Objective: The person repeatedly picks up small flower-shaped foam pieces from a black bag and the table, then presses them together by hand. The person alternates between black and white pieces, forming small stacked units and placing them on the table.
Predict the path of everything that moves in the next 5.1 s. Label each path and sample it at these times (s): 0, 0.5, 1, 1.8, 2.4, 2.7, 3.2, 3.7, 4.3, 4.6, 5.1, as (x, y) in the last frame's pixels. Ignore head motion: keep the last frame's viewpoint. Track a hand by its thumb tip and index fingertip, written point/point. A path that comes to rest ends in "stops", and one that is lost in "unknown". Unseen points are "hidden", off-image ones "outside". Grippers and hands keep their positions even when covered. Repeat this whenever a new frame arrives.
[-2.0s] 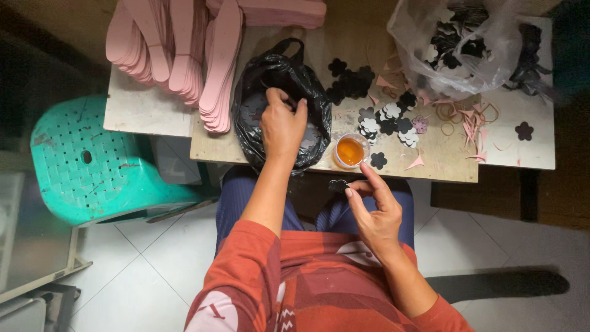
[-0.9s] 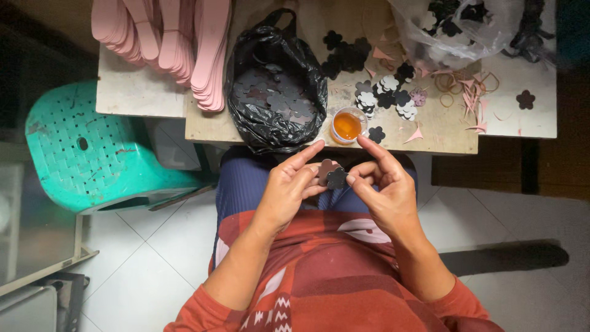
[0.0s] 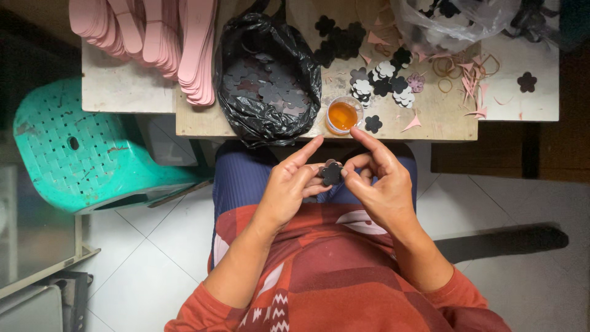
black foam flower with white back: (332, 174) (332, 172) (329, 169) (328, 167) (329, 168) (329, 168) (327, 166) (330, 164) stops
left hand: (311, 165)/(319, 138) (324, 169)/(316, 138) (328, 172)/(314, 137) (326, 169)/(309, 136) (325, 170)/(307, 138) (326, 170)/(308, 137) (324, 167)/(311, 137) (320, 158)/(308, 133) (317, 158)/(307, 133) (327, 166)/(315, 139) (329, 167)/(316, 138)
right hand: (348, 171)/(356, 131) (344, 170)/(351, 130) (342, 169)/(351, 130) (342, 170)/(354, 131) (338, 173)/(352, 135) (339, 172)/(352, 134) (337, 169)/(350, 132) (339, 167)/(352, 129) (337, 165)/(350, 128) (340, 161)/(353, 127) (340, 160)/(353, 128)

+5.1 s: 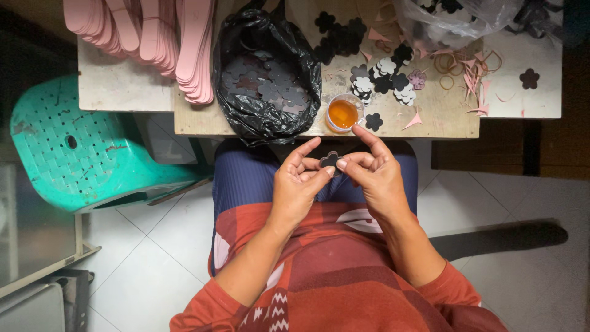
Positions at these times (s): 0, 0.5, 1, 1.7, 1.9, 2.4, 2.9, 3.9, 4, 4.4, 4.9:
black foam flower with white back: (332, 162) (330, 163) (326, 158) (344, 101) (346, 40) hidden hidden hidden hidden hidden hidden
black foam flower with white back: (373, 122) (373, 122) (373, 122) (373, 122) (373, 122) (374, 120) (355, 155) (317, 159) (316, 160) (317, 152) (321, 155)
left hand: (330, 170)/(317, 140) (327, 169)/(318, 142) (324, 160)/(314, 136) (318, 137)/(311, 116) (310, 137)/(307, 121) (325, 144)/(324, 130) (344, 157)/(347, 145) (318, 153)/(315, 138) (317, 152)/(316, 139) (314, 150)/(310, 131) (314, 154)/(312, 133)
right hand: (341, 163)/(355, 130) (340, 165)/(353, 132) (349, 159)/(361, 127) (353, 103)/(372, 66) (364, 44)/(392, 9) (381, 120)/(406, 80) (374, 151)/(396, 119) (331, 128)/(342, 108) (331, 127)/(343, 107) (334, 129)/(356, 119) (336, 163)/(331, 150)

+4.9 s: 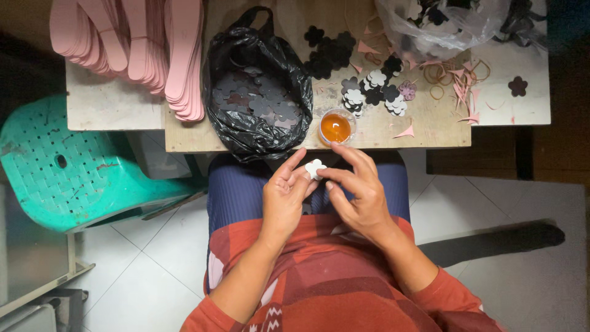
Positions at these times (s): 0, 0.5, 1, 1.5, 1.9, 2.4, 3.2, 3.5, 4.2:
black foam flower with white back: (315, 170) (317, 174) (317, 174) (320, 177) (324, 189) (333, 173) (334, 176) (325, 186) (347, 210)
brown foam flower: hidden hidden hidden hidden hidden hidden (265, 93) (272, 143) (330, 221)
left hand: (306, 174)/(303, 150) (308, 181)/(304, 157) (309, 181)/(303, 155) (310, 183)/(302, 156) (314, 187)/(310, 161) (271, 89)/(271, 80) (259, 89)/(265, 81) (279, 146)/(281, 142) (321, 212)/(330, 202)
right hand: (331, 185)/(324, 171) (329, 194)/(318, 178) (331, 188)/(320, 175) (352, 176)/(352, 158) (337, 186)/(344, 156) (346, 179)/(361, 148) (346, 185)/(362, 153) (339, 197)/(354, 161) (363, 219)/(373, 181)

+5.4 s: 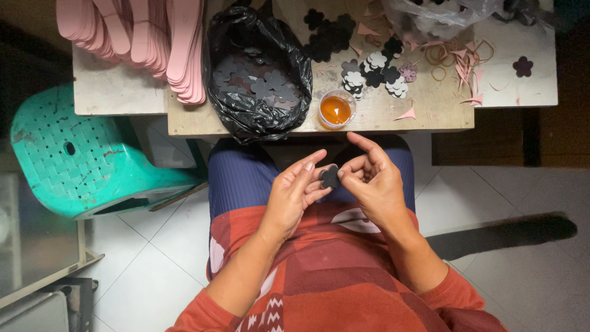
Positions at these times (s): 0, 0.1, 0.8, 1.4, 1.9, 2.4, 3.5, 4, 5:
black foam flower with white back: (329, 178) (328, 178) (322, 172) (325, 171) (328, 170) (325, 167) (316, 144) (342, 43) hidden
brown foam flower: (326, 172) (326, 171) (321, 167) (325, 165) (328, 165) (325, 163) (316, 140) hidden hidden
left hand: (309, 164)/(323, 153) (308, 164)/(322, 152) (318, 170)/(313, 148) (321, 172)/(311, 147) (325, 170)/(315, 144) (324, 172)/(317, 148) (311, 153)/(298, 126) (288, 137)/(284, 120) (314, 150)/(312, 134)
right hand: (342, 174)/(352, 137) (342, 173)/(351, 137) (342, 163)/(354, 131) (333, 175)/(345, 137) (337, 173)/(351, 135) (337, 171)/(352, 133) (325, 142)/(339, 102) (340, 50)/(360, 5) (361, 82)/(388, 34)

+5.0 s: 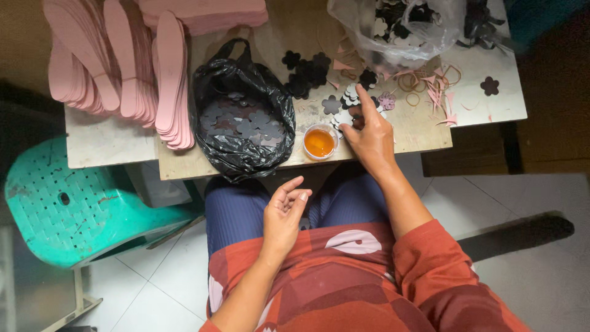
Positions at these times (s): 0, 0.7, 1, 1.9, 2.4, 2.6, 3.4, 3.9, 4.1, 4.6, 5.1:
white foam flower with black back: (343, 118) (320, 174) (306, 190) (291, 183) (294, 183) (299, 184) (299, 191) (305, 196) (306, 198) (314, 196) (313, 197)
left hand: (304, 195)/(301, 179) (310, 191)/(304, 173) (302, 190)/(304, 186) (282, 184)/(283, 174) (284, 187)/(284, 171) (287, 191)/(285, 171) (284, 199)/(281, 177) (288, 199)/(286, 177) (291, 200)/(290, 177) (255, 131)/(248, 121) (257, 130)/(253, 129)
right hand: (342, 127)/(361, 85) (330, 176)/(341, 135) (320, 179)/(326, 149) (298, 165)/(316, 152) (307, 189)/(309, 180) (306, 199)/(297, 188) (301, 209)/(291, 198) (310, 200)/(304, 176) (308, 200)/(307, 174) (320, 205)/(324, 177) (319, 207)/(323, 176)

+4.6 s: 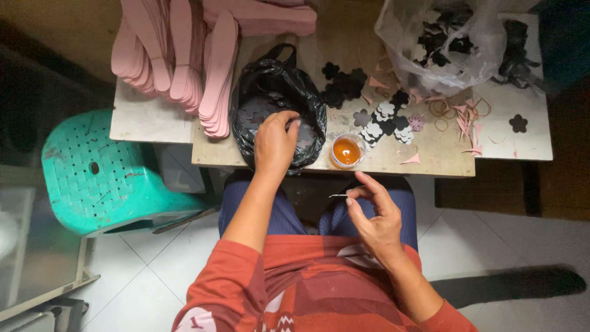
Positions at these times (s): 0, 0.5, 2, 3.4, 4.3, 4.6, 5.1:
white foam flower with black back: (339, 196) (338, 196) (333, 212) (326, 208) (328, 194) stops
brown foam flower: hidden hidden (315, 205) (324, 202) (327, 190) stops
left hand: (298, 122)/(293, 112) (296, 124)/(293, 123) (312, 201)/(311, 182) (316, 192)/(317, 174) (326, 197)/(305, 163) (326, 198)/(298, 164) (327, 199)/(298, 163)
right hand: (350, 201)/(359, 173) (349, 202)/(358, 173) (344, 212)/(354, 177) (338, 201)/(348, 159) (336, 201)/(351, 166) stops

